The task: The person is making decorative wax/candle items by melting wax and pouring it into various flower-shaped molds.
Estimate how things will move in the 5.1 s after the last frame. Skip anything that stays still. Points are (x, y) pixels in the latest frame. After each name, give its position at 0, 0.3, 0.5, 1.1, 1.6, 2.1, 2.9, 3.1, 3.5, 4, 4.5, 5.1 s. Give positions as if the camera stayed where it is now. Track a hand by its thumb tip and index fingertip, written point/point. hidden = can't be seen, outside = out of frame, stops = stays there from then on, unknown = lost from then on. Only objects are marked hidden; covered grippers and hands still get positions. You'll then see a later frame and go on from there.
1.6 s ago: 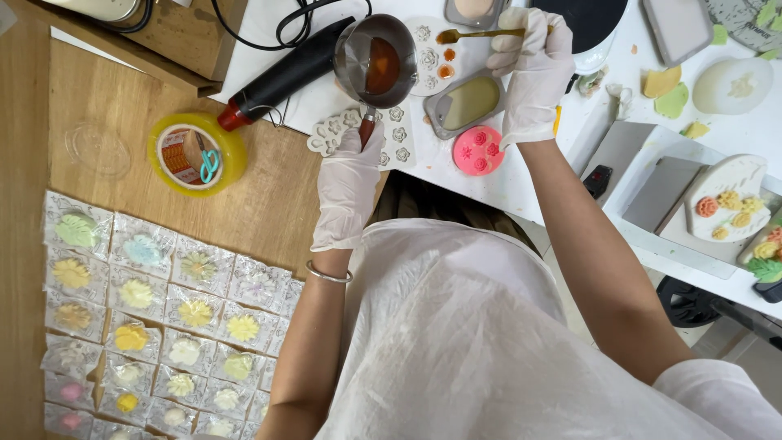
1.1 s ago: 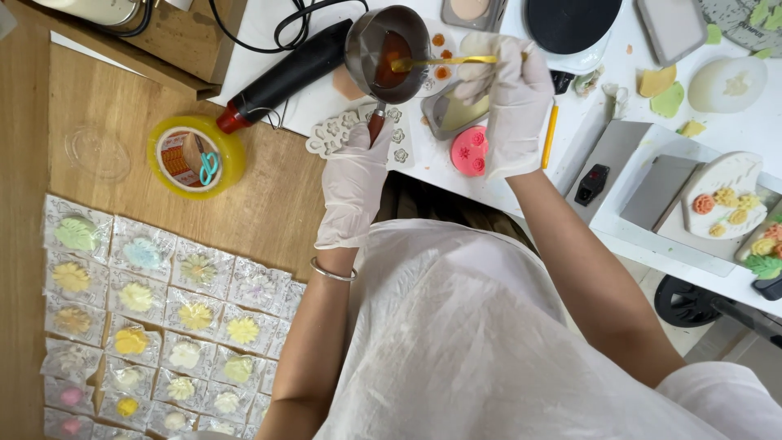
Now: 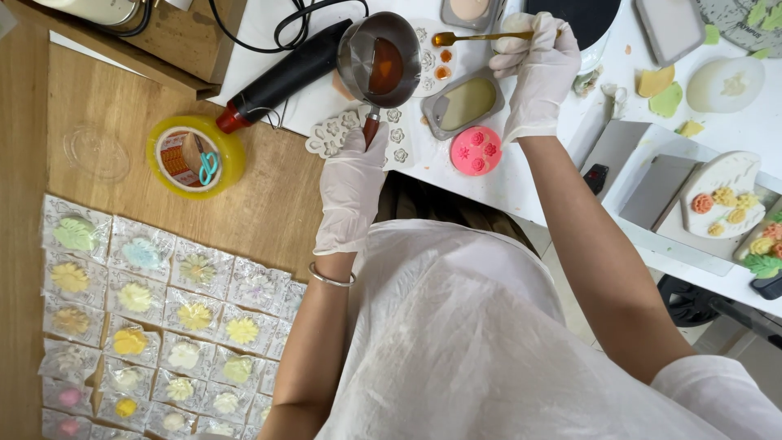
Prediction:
small steel pot with wooden handle: (379, 61) (372, 62) (374, 60) (429, 85) (438, 116) (412, 134) (455, 171) (461, 175) (442, 166) (434, 161) (448, 159) (444, 155)
small gold spoon: (481, 37) (480, 31) (488, 24) (477, 102) (499, 141) (519, 178) (494, 200) (496, 204) (513, 194) (511, 203) (486, 200) (501, 194)
left hand: (378, 130)/(374, 140) (375, 138)/(372, 135) (375, 136)/(368, 139) (408, 153)/(391, 155) (423, 183)/(405, 180) (403, 197)/(395, 197) (441, 232)/(420, 231) (445, 232)/(422, 231) (431, 223)/(410, 222) (421, 217)/(403, 216) (421, 219)/(411, 204) (420, 210)/(403, 200)
right hand: (549, 13)/(528, 28) (540, 13)/(520, 24) (559, 11)/(536, 21) (527, 94)/(504, 96) (566, 144)/(541, 142) (580, 182)/(556, 182) (546, 208)/(522, 199) (553, 206)/(526, 202) (573, 202)/(549, 199) (555, 212)/(537, 204) (534, 211)/(512, 200) (558, 211)/(535, 204)

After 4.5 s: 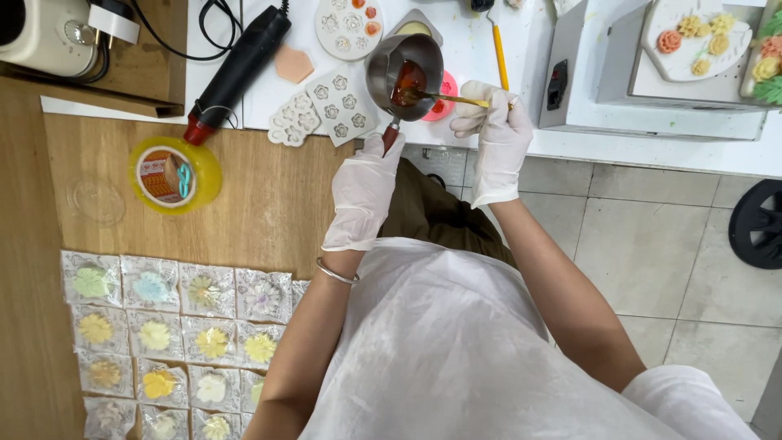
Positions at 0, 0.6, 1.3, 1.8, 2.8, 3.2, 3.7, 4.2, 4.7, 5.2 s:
small steel pot with wooden handle: (404, 78) (399, 75) (383, 83) (403, 84) (384, 78) (397, 79) (401, 75) (379, 69) (395, 73) (406, 73)
small gold spoon: (450, 98) (468, 97) (468, 103) (446, 105) (475, 103) (440, 98) (452, 96) (475, 89) (448, 89) (444, 100)
left hand: (397, 149)/(385, 140) (392, 139)/(376, 138) (378, 143)/(367, 140) (395, 148)/(377, 148) (381, 138)/(366, 144) (391, 143)/(373, 139) (393, 137)/(375, 139) (377, 131)/(359, 142) (387, 137)/(369, 139) (398, 136)/(377, 139)
right hand: (500, 89)/(477, 91) (530, 91)/(506, 95) (513, 104)/(497, 104) (497, 98)/(474, 100) (525, 103)/(505, 103) (495, 90)/(470, 93) (510, 89)/(484, 92) (529, 88)/(508, 90) (509, 90)/(487, 87) (496, 90)/(468, 93)

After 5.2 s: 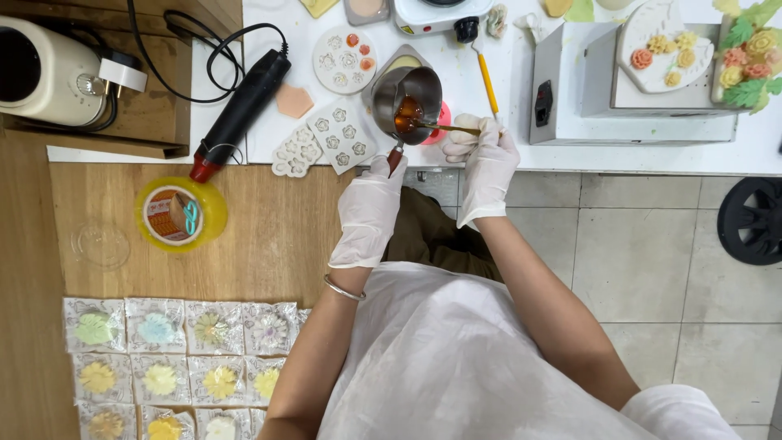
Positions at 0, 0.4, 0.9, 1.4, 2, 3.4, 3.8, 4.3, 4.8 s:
small steel pot with wooden handle: (407, 106) (408, 104) (377, 104) (385, 108) (408, 108) (402, 112) (398, 113) (380, 111) (393, 107)
small gold spoon: (445, 127) (454, 123) (485, 113) (475, 112) (444, 128) (442, 130) (449, 132) (473, 121) (437, 123)
left hand: (403, 164)/(384, 168) (405, 163)/(386, 167) (380, 162)/(365, 173) (385, 167)/(368, 175) (403, 170)/(383, 170) (399, 171)/(381, 172) (396, 171)/(377, 173) (381, 166)/(363, 178) (391, 166)/(373, 171)
right hand: (492, 115)/(466, 120) (507, 114)/(480, 119) (542, 107)/(521, 110) (520, 112)/(502, 111) (493, 117)/(468, 122) (491, 126)/(471, 124) (503, 124)/(481, 128) (521, 117)/(503, 118) (486, 113)/(463, 116)

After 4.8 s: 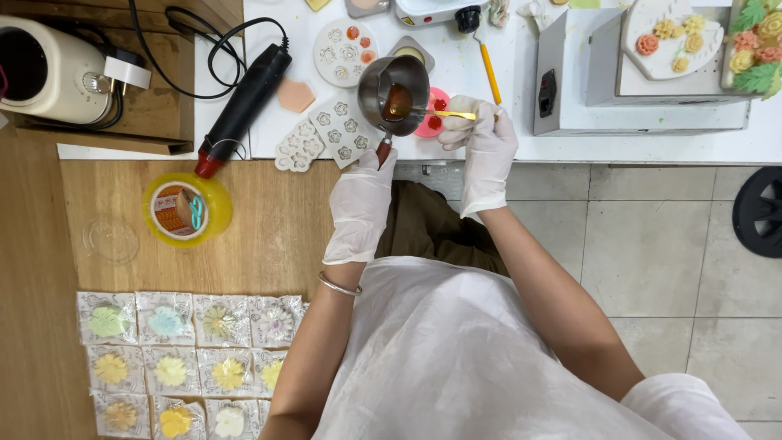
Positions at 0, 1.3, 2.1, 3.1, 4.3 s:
small steel pot with wooden handle: (393, 97) (365, 95) (396, 95) (359, 87) (390, 92)
small gold spoon: (437, 112) (455, 100) (437, 107) (457, 97) (428, 112)
left hand: (392, 157)/(375, 162) (370, 153)/(354, 165) (396, 157)/(378, 162) (367, 145)/(352, 156) (390, 153)/(371, 158)
right hand: (487, 100)/(464, 105) (502, 91)/(484, 95) (486, 99)/(467, 106) (504, 88)/(486, 92) (479, 99)/(453, 106)

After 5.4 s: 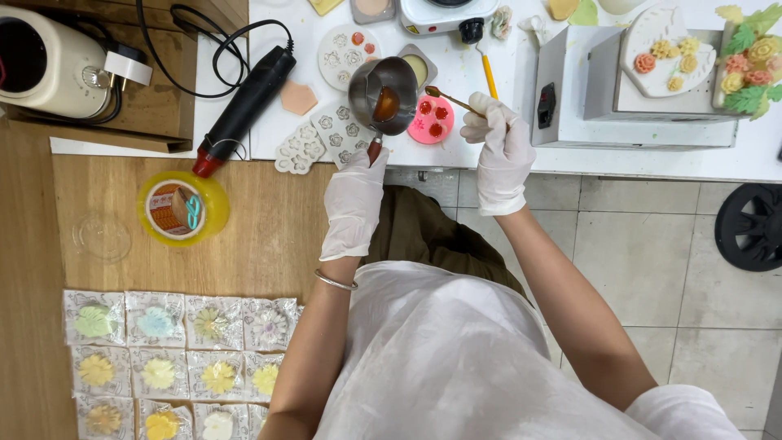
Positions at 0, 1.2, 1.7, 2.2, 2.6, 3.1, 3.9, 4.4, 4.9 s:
small steel pot with wooden handle: (384, 97) (362, 94) (381, 98) (404, 99) (388, 95) (366, 96) (402, 104) (393, 105) (363, 99)
small gold spoon: (456, 103) (464, 108) (464, 102) (444, 116) (448, 119) (448, 129) (443, 122) (438, 127) (445, 124)
left hand: (384, 153)/(371, 162) (369, 149)/(358, 159) (379, 155)/(369, 163) (398, 161)/(387, 168) (387, 152)/(376, 160) (370, 154)/(355, 162) (395, 164)/(382, 166) (387, 162)/(374, 165) (365, 157)/(349, 163)
right hand: (493, 112)/(483, 104) (518, 100)/(494, 104) (521, 102)/(499, 101) (497, 111)/(476, 112) (504, 111)/(481, 117) (489, 127)/(472, 126) (492, 118)/(466, 118) stops

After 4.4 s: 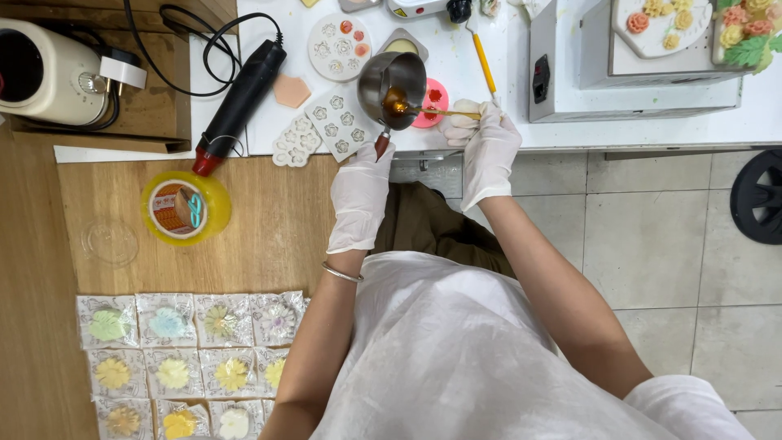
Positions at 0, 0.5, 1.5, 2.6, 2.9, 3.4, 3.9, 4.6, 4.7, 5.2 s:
small steel pot with wooden handle: (392, 92) (362, 87) (397, 89) (366, 89) (392, 89) outside outside outside stops
small gold spoon: (437, 111) (444, 107) (436, 104) (448, 101) (426, 109) outside outside outside stops
left hand: (389, 148)/(376, 153) (366, 145)/(351, 153) (394, 149)/(384, 156) (373, 144)/(364, 157) (394, 146)/(395, 159) (434, 43)/(435, 63) outside (579, 153)/(563, 138) (604, 149)/(579, 113) (629, 156)/(570, 80)
right hand: (491, 100)/(468, 106) (487, 99)/(470, 100) (487, 97)/(465, 99) (488, 104)/(474, 102) (477, 98)/(455, 99) (568, 109)/(551, 91) (601, 150)/(587, 134) (510, 234)/(504, 231) (516, 250)/(506, 246) (510, 285)/(518, 282)

